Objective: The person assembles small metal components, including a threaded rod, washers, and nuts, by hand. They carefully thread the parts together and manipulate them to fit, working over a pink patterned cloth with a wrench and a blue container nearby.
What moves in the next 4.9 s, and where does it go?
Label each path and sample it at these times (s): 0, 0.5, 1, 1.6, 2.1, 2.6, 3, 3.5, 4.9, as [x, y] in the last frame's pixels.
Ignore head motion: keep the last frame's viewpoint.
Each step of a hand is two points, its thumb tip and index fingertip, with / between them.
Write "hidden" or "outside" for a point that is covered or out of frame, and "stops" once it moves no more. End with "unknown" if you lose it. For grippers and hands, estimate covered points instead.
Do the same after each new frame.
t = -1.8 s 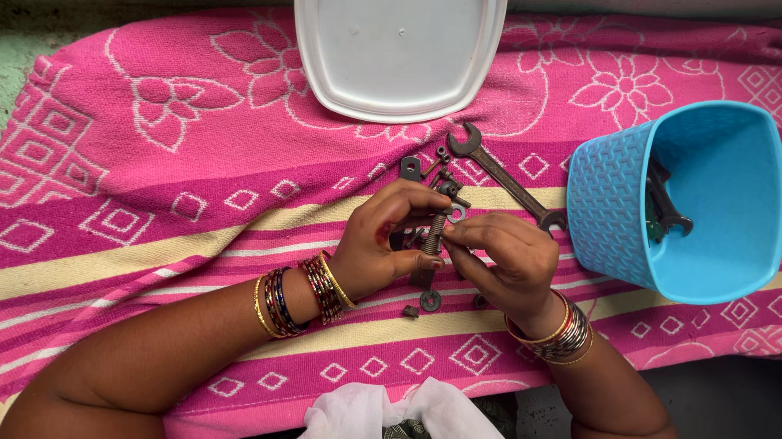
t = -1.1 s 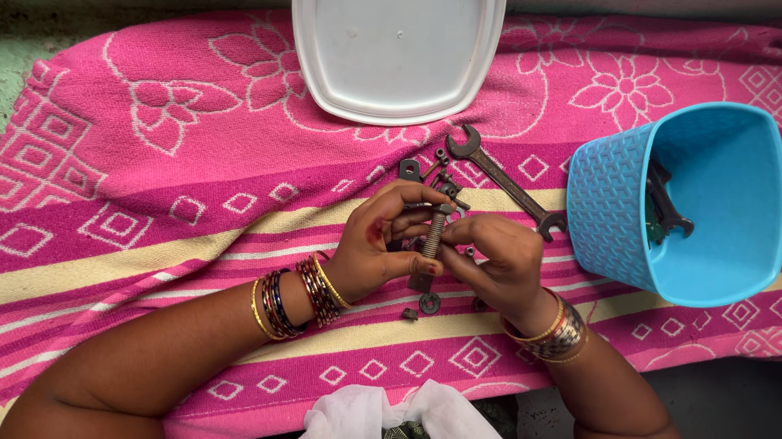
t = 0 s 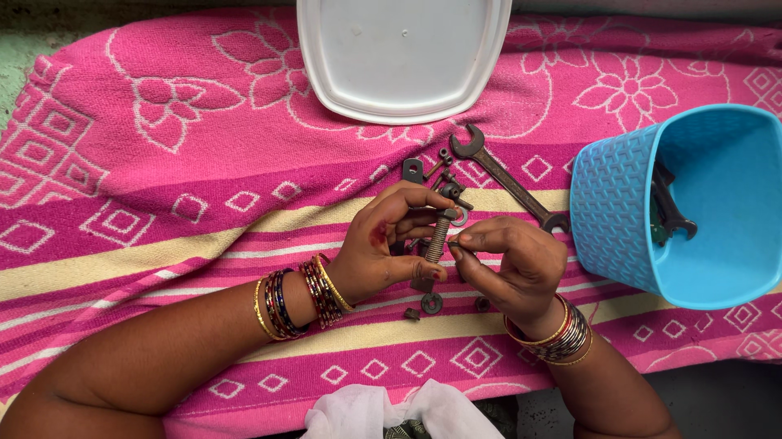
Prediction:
left hand: [442, 275]/[445, 203] [441, 276]/[447, 203] [441, 278]/[450, 217] [440, 276]/[445, 211] [443, 280]/[447, 213] [442, 280]/[448, 215] [440, 275]/[452, 218] [444, 282]/[451, 218] [437, 274]/[446, 215]

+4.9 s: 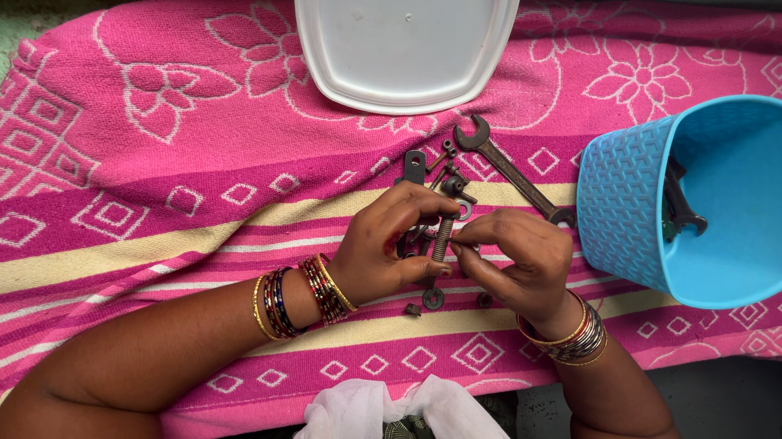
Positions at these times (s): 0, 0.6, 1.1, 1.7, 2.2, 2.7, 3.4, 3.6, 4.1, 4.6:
left hand: [442, 270]/[452, 209] [446, 273]/[449, 208] [446, 276]/[455, 218] [441, 262]/[442, 193] [446, 269]/[449, 203] [444, 271]/[446, 200] [442, 268]/[449, 207] [441, 273]/[455, 219] [443, 267]/[441, 193] [443, 272]/[445, 201]
right hand: [460, 243]/[461, 233] [459, 244]/[462, 237] [442, 253]/[443, 242] [459, 239]/[465, 229] [451, 245]/[456, 234] [455, 246]/[462, 239] [448, 251]/[456, 240] [432, 262]/[427, 244] [441, 258]/[449, 244] [456, 244]/[462, 235]

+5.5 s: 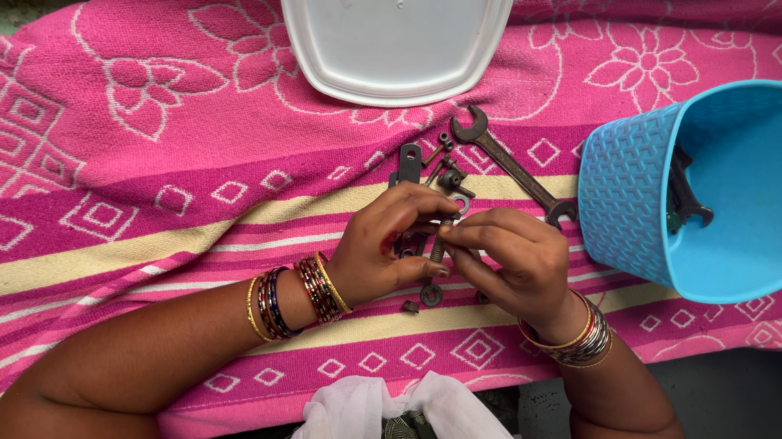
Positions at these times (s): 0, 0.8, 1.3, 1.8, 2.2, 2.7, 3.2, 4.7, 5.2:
large threaded metal bolt: [440, 241] [437, 226] stops
left hand: [443, 269]/[452, 208] [443, 267]/[443, 196] [438, 265]/[449, 208] [439, 267]/[443, 191] [440, 269]/[448, 195] [440, 267]/[450, 198] stops
right hand: [448, 249]/[447, 232] [455, 241]/[458, 232] [441, 257]/[440, 238] [445, 249]/[459, 241] [455, 244]/[469, 243] [451, 251]/[467, 246] stops

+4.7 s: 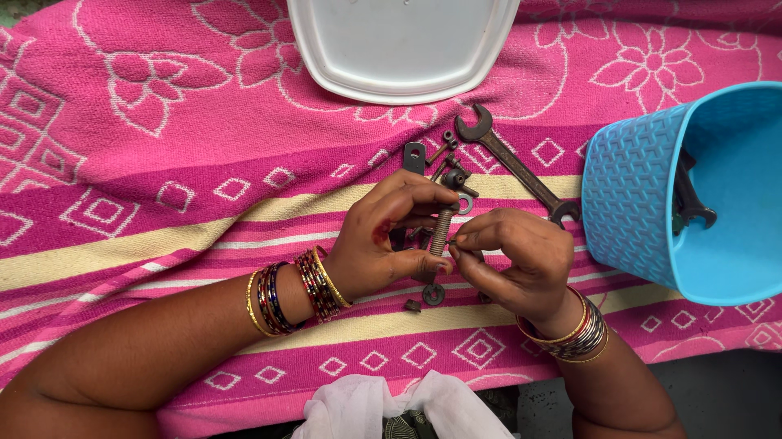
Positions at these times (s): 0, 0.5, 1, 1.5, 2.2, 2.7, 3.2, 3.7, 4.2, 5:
large threaded metal bolt: [441, 230] [440, 230] [438, 223] [439, 229] [437, 226] [439, 232] [439, 225] [440, 231] [443, 240] [442, 250]
left hand: [445, 269]/[452, 201] [446, 271]/[456, 201] [445, 261]/[450, 189] [447, 269]/[449, 196] [444, 269]/[446, 195] [442, 265]/[449, 201] [447, 264]/[451, 187] [446, 274]/[451, 196] [445, 273]/[459, 208] [446, 282]/[461, 216]
right hand: [459, 251]/[469, 243] [459, 253]/[466, 242] [455, 243]/[462, 233] [455, 243]/[464, 234] [457, 243]/[465, 235] [456, 245]/[464, 236] [468, 245]/[472, 231] [458, 248]/[462, 239] [457, 259]/[457, 241] [450, 266]/[448, 248]

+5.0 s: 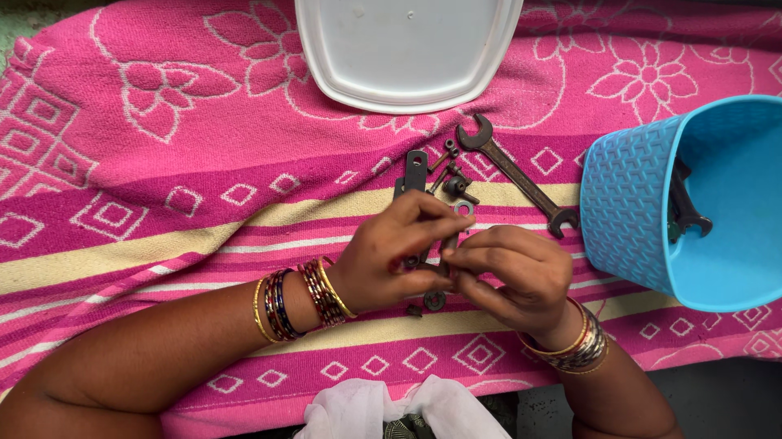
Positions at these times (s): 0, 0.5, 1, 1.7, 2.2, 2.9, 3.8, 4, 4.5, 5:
left hand: [450, 285]/[467, 221] [447, 288]/[454, 224] [449, 278]/[445, 211] [450, 283]/[445, 218] [449, 282]/[443, 216] [445, 284]/[448, 222] [446, 292]/[449, 226] [447, 286]/[443, 220] [447, 288]/[447, 221] [443, 294]/[448, 228]
right hand: [455, 269]/[454, 251] [449, 273]/[445, 258] [460, 263]/[456, 249] [459, 268]/[461, 257] [456, 263]/[455, 249] [446, 265]/[445, 252] [447, 274]/[446, 259] [457, 271]/[457, 256] [455, 271]/[454, 258] [443, 278]/[442, 264]

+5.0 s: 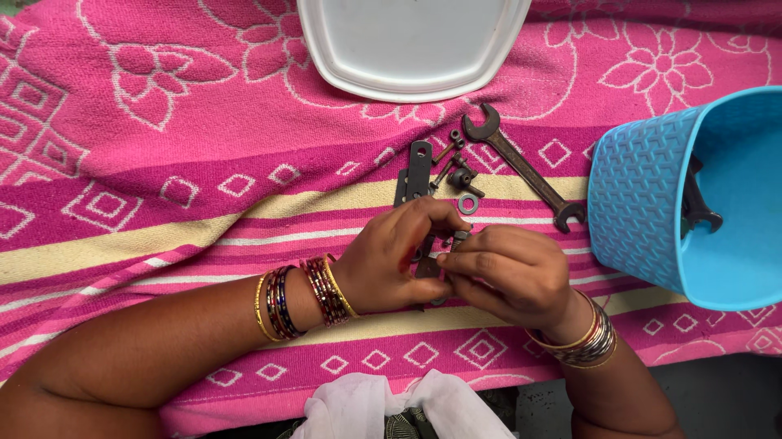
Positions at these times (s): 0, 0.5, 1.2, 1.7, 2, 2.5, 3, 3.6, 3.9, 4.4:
right hand: [449, 274]/[449, 259] [456, 274]/[456, 259] [454, 273]/[453, 257] [459, 270]/[452, 256] [456, 273]/[448, 256] [464, 260]/[454, 247] [465, 255]/[457, 242] [460, 269]/[448, 249] [470, 257]/[456, 240] [469, 259]/[453, 242]

